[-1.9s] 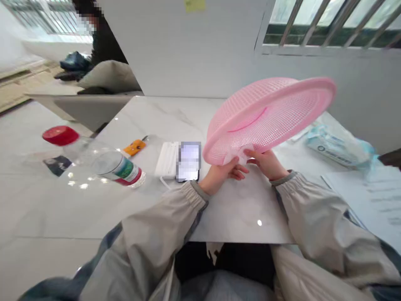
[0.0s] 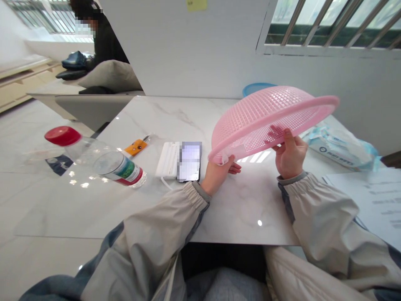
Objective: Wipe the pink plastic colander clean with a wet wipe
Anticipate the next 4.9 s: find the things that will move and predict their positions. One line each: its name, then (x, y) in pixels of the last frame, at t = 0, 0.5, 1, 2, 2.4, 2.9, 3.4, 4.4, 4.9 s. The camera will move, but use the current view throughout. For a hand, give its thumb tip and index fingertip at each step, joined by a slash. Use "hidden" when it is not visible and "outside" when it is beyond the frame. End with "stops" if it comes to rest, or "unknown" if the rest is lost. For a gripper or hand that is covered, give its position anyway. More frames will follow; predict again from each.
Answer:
pink plastic colander: (269, 121) (264, 119) (283, 138) (288, 137) (283, 137) (283, 126) (273, 119) (284, 126) (284, 126)
white wet wipe: (222, 158) (237, 153) (218, 164) (219, 163) (221, 162) (220, 164) (233, 157) (218, 162) (218, 162)
left hand: (237, 154)/(237, 161) (241, 154)/(244, 161) (237, 160)/(240, 165) (238, 162)/(241, 163) (238, 163)/(241, 166) (241, 157)/(243, 166) (241, 157)/(245, 168) (239, 156)/(241, 165) (238, 155)/(240, 164)
right hand: (286, 129)/(277, 128) (248, 147)/(244, 144) (293, 130)/(282, 126) (298, 132)/(286, 127) (298, 129)/(285, 125) (276, 131)/(268, 128) (258, 138)/(250, 134) (272, 137)/(275, 141) (272, 136)/(273, 138)

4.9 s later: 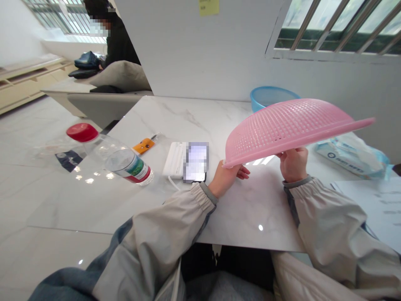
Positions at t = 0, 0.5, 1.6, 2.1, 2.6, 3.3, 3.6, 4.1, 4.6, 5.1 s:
pink plastic colander: (293, 130) (295, 132) (291, 129) (288, 126) (293, 127) (290, 131) (289, 129) (285, 125) (273, 117) (265, 114)
white wet wipe: (224, 163) (224, 162) (229, 164) (239, 158) (229, 163) (223, 163) (224, 163) (228, 164) (240, 158) (244, 159)
left hand: (245, 158)/(246, 167) (244, 158)/(246, 165) (244, 156)/(245, 166) (245, 155)/(246, 167) (245, 155)/(245, 166) (243, 157)/(244, 165) (243, 156)/(244, 167) (245, 156)/(245, 167) (247, 159)/(249, 168) (252, 161)/(252, 173)
right hand: (280, 140)/(281, 142) (284, 136)/(284, 135) (272, 142)/(272, 141) (262, 148)/(258, 144) (290, 138)/(289, 134) (293, 136)/(286, 138) (290, 135)/(284, 137) (281, 138)/(272, 140) (266, 145)/(258, 145) (260, 150)/(254, 152)

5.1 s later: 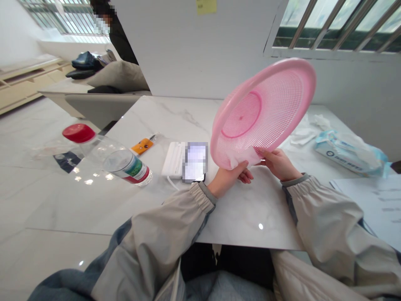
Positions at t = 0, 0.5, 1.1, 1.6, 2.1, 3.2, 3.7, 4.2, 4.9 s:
pink plastic colander: (263, 113) (262, 113) (264, 116) (273, 118) (271, 117) (263, 112) (264, 112) (278, 121) (279, 122)
white wet wipe: (243, 158) (243, 158) (235, 162) (236, 160) (234, 161) (241, 157) (240, 158) (235, 164) (243, 164)
right hand: (258, 149)/(253, 152) (258, 150)/(253, 153) (282, 135)/(276, 133) (288, 134)/(282, 135) (286, 134)/(281, 136) (263, 145)/(259, 147) (261, 146)/(258, 143) (288, 133)/(280, 133) (259, 150)/(256, 144)

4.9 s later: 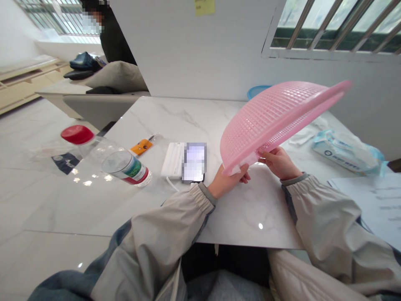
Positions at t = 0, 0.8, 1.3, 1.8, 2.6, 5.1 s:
pink plastic colander: (277, 122) (298, 139) (288, 126) (286, 122) (279, 125) (302, 88)
white wet wipe: (242, 164) (225, 167) (233, 172) (233, 168) (231, 168) (251, 170)
left hand: (250, 164)/(249, 178) (245, 170)/(244, 173) (249, 163)/(247, 178) (247, 161)/(246, 178) (244, 163)/(243, 181) (262, 173)/(266, 206)

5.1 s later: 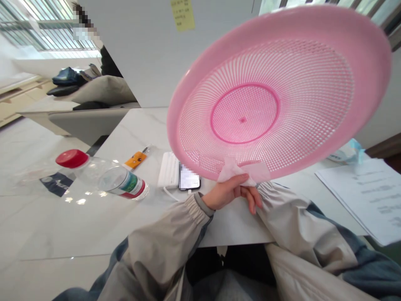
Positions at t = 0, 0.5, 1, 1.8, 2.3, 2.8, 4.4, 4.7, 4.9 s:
pink plastic colander: (276, 96) (235, 114) (233, 114) (272, 128) (279, 139) (267, 129) (282, 112) (252, 108) (233, 120)
white wet wipe: (241, 172) (232, 162) (230, 161) (226, 169) (217, 174) (218, 176) (236, 174) (231, 167) (221, 164)
left hand: (251, 175)/(258, 205) (237, 163)/(246, 183) (235, 162)/(243, 177) (238, 163)/(241, 175) (235, 170)/(237, 176) (236, 168)/(235, 185) (249, 175)/(253, 201) (239, 166)/(243, 183) (231, 161)/(236, 167)

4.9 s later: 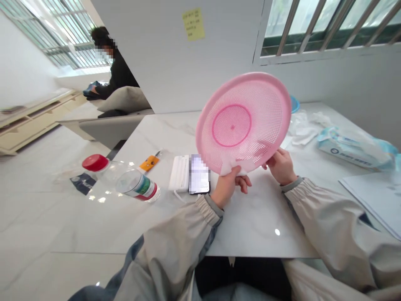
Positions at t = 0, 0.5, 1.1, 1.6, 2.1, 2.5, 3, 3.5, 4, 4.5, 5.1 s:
pink plastic colander: (244, 124) (260, 126) (262, 128) (267, 125) (274, 117) (265, 119) (257, 119) (257, 121) (254, 123) (269, 128) (258, 124)
white wet wipe: (231, 169) (232, 170) (231, 170) (229, 168) (232, 159) (236, 163) (237, 163) (241, 162) (237, 163) stops
left hand: (242, 166)/(247, 172) (243, 167)/(246, 182) (243, 167)/(247, 174) (243, 159)/(244, 175) (244, 161)/(238, 158) (244, 161)/(244, 163) (245, 162)/(246, 167) (248, 164)/(247, 165) (246, 163)/(244, 162) (245, 165)/(245, 169) (246, 166)/(246, 170)
right hand: (263, 149)/(257, 146) (269, 145)/(260, 142) (272, 143)/(264, 141) (274, 141)/(265, 140) (281, 139)/(272, 139) (271, 143)/(264, 138) (262, 149)/(255, 142) (257, 153)/(248, 147) (273, 141)/(268, 137) (271, 141)/(259, 142) (265, 144)/(258, 141)

